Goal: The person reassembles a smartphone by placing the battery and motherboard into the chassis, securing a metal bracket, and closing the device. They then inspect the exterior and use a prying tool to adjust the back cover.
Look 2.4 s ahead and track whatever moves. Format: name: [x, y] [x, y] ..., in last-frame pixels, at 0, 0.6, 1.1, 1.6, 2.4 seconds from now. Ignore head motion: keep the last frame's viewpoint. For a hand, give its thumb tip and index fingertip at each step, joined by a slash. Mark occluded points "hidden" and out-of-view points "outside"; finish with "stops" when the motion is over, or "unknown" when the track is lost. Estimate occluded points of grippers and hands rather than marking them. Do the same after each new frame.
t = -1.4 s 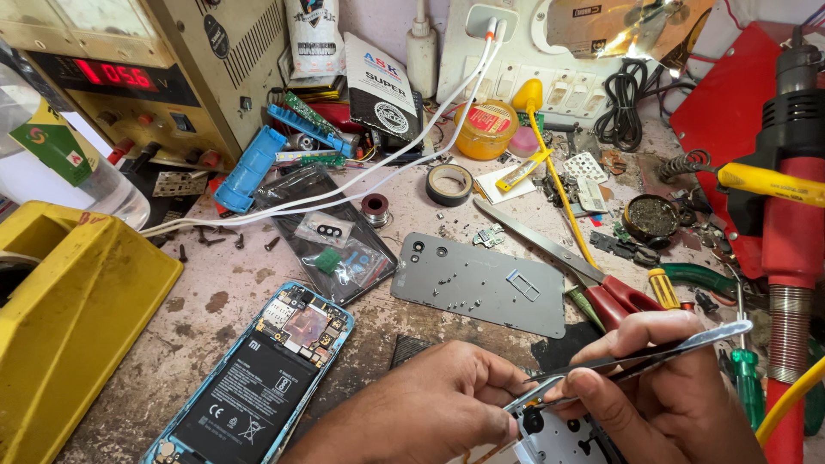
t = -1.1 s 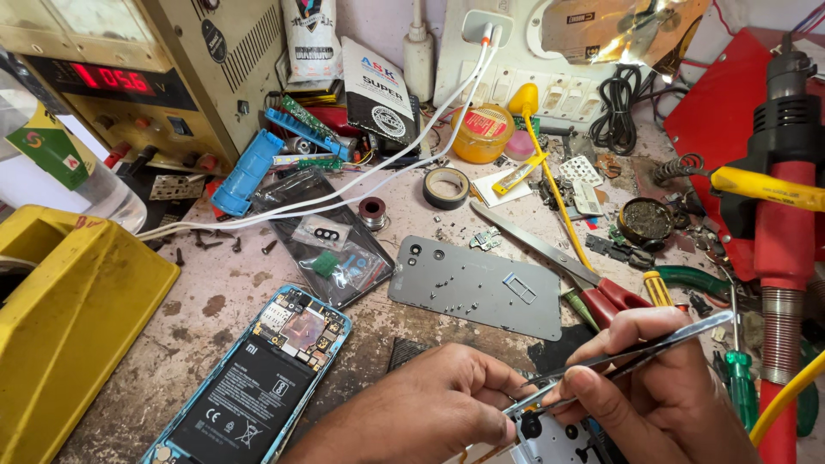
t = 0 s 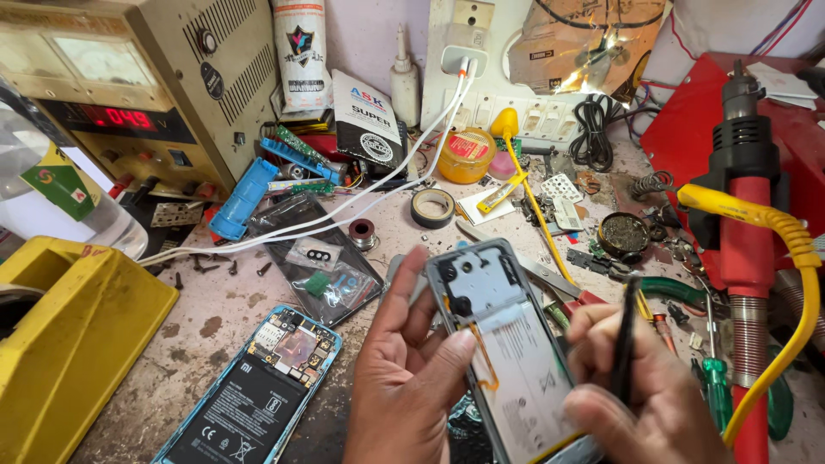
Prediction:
grey smartphone without back cover: [509, 351] [495, 345] [474, 354] [464, 354] [474, 344]
dark metal tweezers: [624, 343] [586, 370] [619, 369] [620, 403] [638, 387]
left hand: [476, 335]/[425, 249] [519, 373]/[401, 251] [496, 363]/[400, 261] [502, 360]/[380, 256] [499, 339]/[391, 252]
right hand: [593, 379]/[602, 360] [543, 452]/[540, 358] [586, 400]/[567, 395] [570, 449]/[545, 401] [577, 428]/[558, 395]

